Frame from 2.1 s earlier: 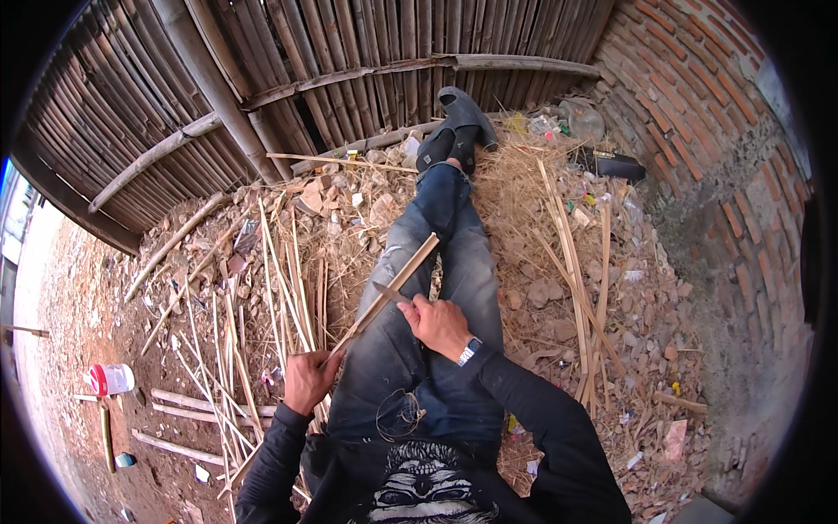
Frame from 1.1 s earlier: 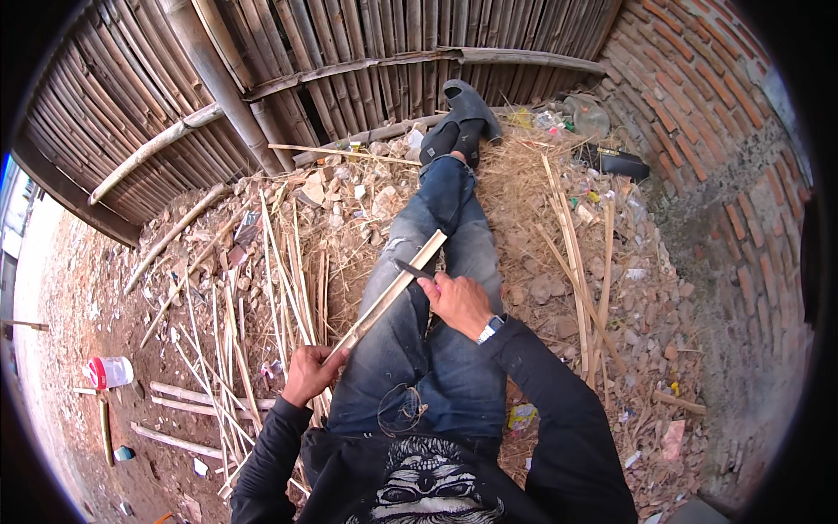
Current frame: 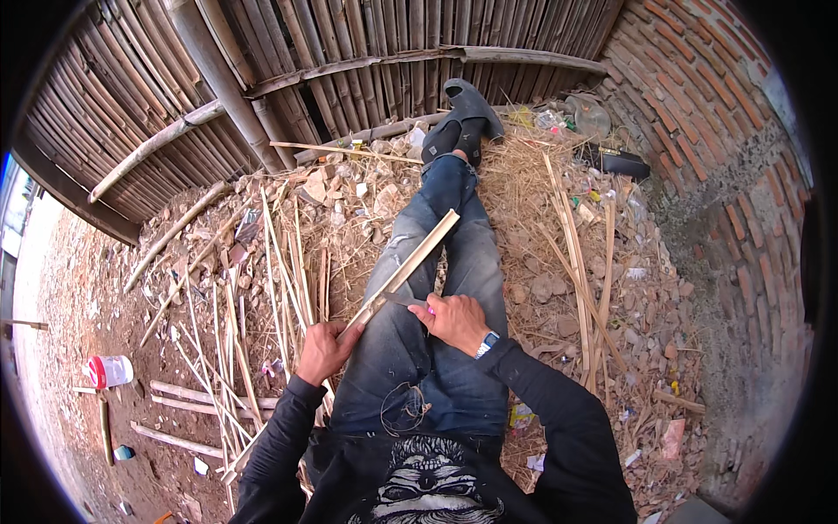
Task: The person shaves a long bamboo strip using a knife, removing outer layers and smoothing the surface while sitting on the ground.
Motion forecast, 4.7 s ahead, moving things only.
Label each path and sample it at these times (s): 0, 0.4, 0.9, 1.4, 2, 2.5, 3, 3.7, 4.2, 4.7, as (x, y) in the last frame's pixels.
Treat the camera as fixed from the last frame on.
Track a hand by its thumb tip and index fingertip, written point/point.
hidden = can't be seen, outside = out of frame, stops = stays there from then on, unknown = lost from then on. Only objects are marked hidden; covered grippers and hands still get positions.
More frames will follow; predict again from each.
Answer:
long split bamboo strip: (359, 318) (368, 319) (371, 319) (373, 312) (368, 324) (368, 329) (360, 344) (372, 337) (364, 334) (364, 330)
knife with pink handle: (418, 304) (416, 297) (395, 308) (403, 299) (458, 243) (430, 285) (482, 251) (471, 255) (451, 269) (442, 263)
left hand: (359, 328)/(344, 341) (373, 322)/(357, 332) (378, 324)/(360, 336) (381, 315)/(363, 329) (374, 329)/(358, 341) (369, 339)/(352, 353) (364, 350)/(347, 362) (371, 349)/(354, 361) (363, 345)/(354, 349) (355, 343)/(353, 336)
right hand: (412, 308)/(438, 314) (411, 302)/(435, 308) (391, 311)/(416, 317) (398, 302)/(421, 313) (446, 258)/(464, 272) (429, 290)/(452, 300) (472, 257)/(490, 275) (444, 248)/(471, 274) (443, 272)/(446, 283) (450, 261)/(449, 288)

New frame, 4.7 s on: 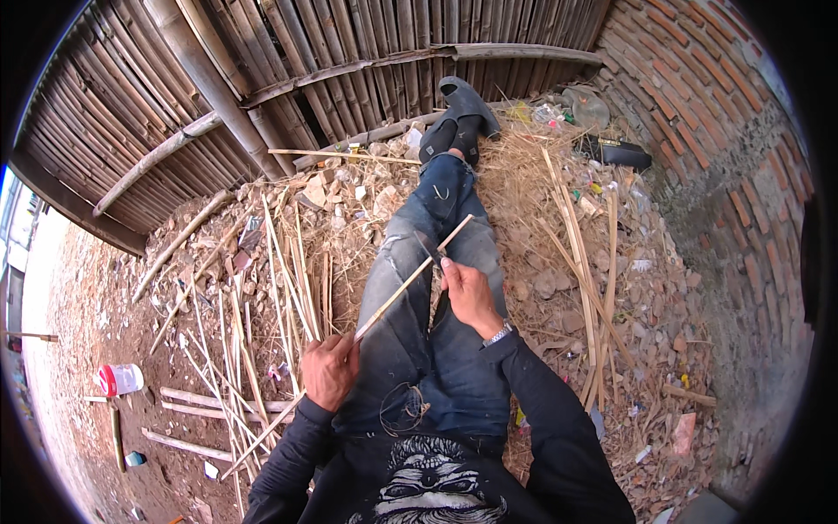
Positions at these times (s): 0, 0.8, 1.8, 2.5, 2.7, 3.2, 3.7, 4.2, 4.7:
long split bamboo strip: (363, 331) (360, 333) (360, 320) (362, 323) (367, 322) (355, 318) (362, 308) (366, 303) (349, 297)
knife with pink handle: (439, 262) (475, 237) (413, 285) (452, 254) (436, 262) (460, 237) (414, 309) (419, 299) (439, 298)
left hand: (354, 344)/(352, 337) (354, 341)/(351, 334) (362, 333)/(353, 345) (366, 332)/(359, 351) (370, 333)/(363, 350) (358, 329)/(349, 342) (363, 323)/(353, 340) (366, 320)/(356, 338) (349, 310)/(342, 329)
right hand: (446, 260)/(447, 287) (472, 241)/(467, 270) (425, 269)/(431, 299) (426, 262)/(442, 268) (411, 275)/(432, 281) (466, 234)/(466, 263) (423, 295)/(435, 325) (426, 292)/(436, 319) (443, 285)/(448, 318)

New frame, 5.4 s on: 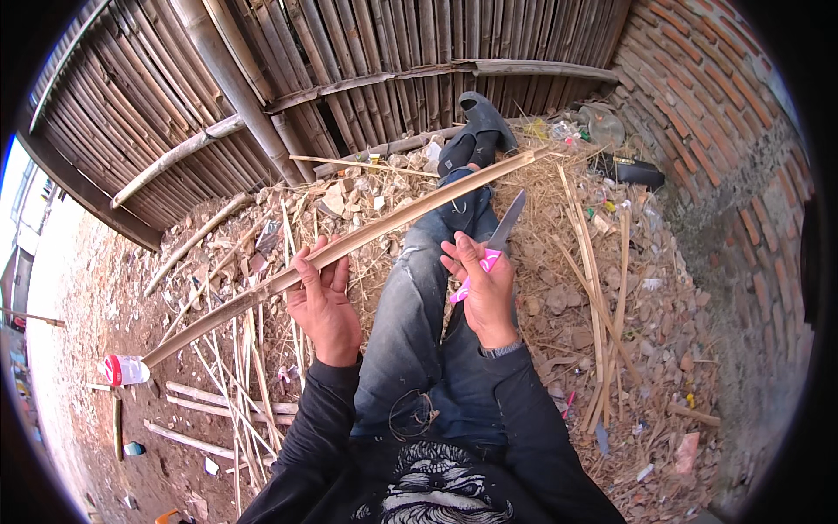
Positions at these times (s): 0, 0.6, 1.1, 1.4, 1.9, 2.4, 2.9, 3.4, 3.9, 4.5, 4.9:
long split bamboo strip: (338, 248) (415, 296) (412, 285) (408, 291) (403, 289) (384, 328) (406, 299) (398, 342) (399, 310) (390, 321) (378, 351)
knife with pink handle: (494, 249) (516, 219) (434, 306) (429, 321) (427, 320) (560, 232) (440, 325) (547, 232) (440, 322) (450, 297) (546, 222)
left hand: (292, 263)/(305, 246) (366, 332)/(353, 326) (389, 320)/(377, 331) (388, 319)/(377, 327) (378, 332)/(367, 346) (351, 384)/(347, 396) (382, 341)/(381, 354) (359, 390)/(355, 400) (375, 355)/(367, 365) (363, 375)/(353, 388) (335, 416)/(328, 426)
right hand: (460, 241)/(456, 241) (482, 223)/(499, 233) (435, 308)/(450, 312) (426, 323)/(446, 339) (423, 324)/(449, 330) (552, 232)/(560, 242) (438, 331)/(461, 337) (535, 231)/(543, 251) (438, 326)/(462, 330) (444, 303)/(469, 304) (535, 220)/(548, 239)

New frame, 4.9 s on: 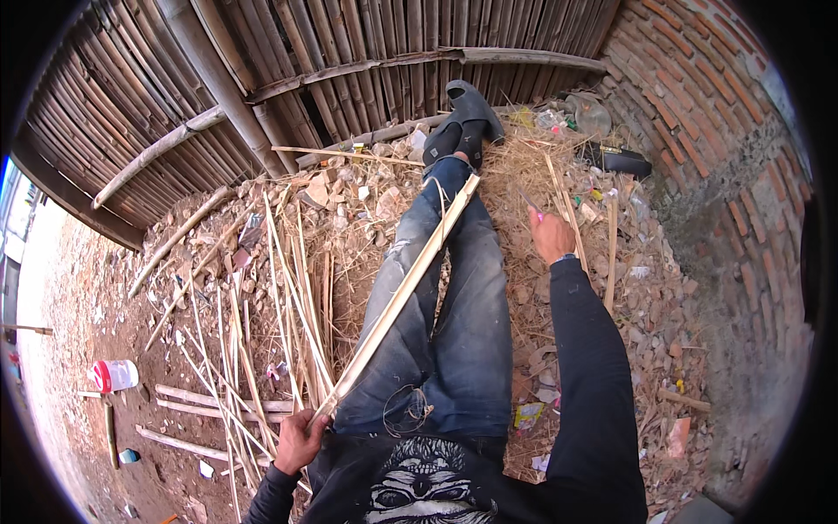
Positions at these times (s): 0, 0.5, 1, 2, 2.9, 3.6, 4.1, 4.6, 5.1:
long split bamboo strip: (369, 345) (385, 319) (383, 324) (357, 342) (387, 303) (383, 320) (367, 358) (367, 346) (364, 350)
knife with pink handle: (537, 212) (438, 313) (429, 313) (441, 293) (426, 328) (436, 317) (506, 246) (448, 313) (446, 303)
left hand: (329, 413)/(322, 423) (356, 377)/(352, 388) (353, 381)/(352, 394) (322, 413)/(310, 410) (375, 337)/(366, 343) (364, 364)/(356, 373) (342, 408)/(334, 417) (344, 397)/(334, 406) (342, 399)/(333, 409)
right hand: (526, 210)/(539, 229) (435, 323)/(457, 320) (424, 322)/(448, 322) (439, 298)/(461, 301) (423, 333)/(448, 336) (432, 324)/(458, 327) (493, 245)/(511, 260) (445, 320)/(465, 328) (443, 312)/(459, 316)

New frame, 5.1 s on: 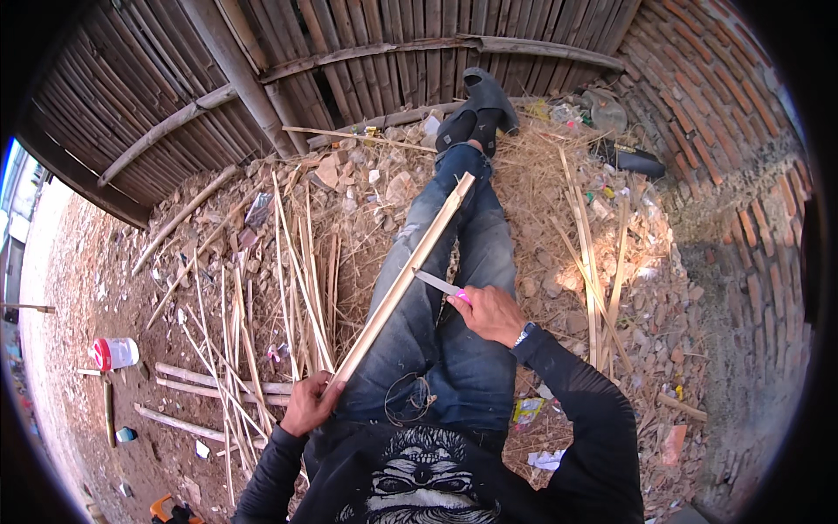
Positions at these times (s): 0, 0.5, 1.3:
knife with pink handle: (454, 291) (442, 306) (475, 234)
left hand: (342, 383)/(332, 394) (331, 389)/(324, 400) (325, 395)/(318, 405)
right hand: (450, 300)/(466, 305) (445, 307)/(464, 310) (462, 244)/(474, 255)

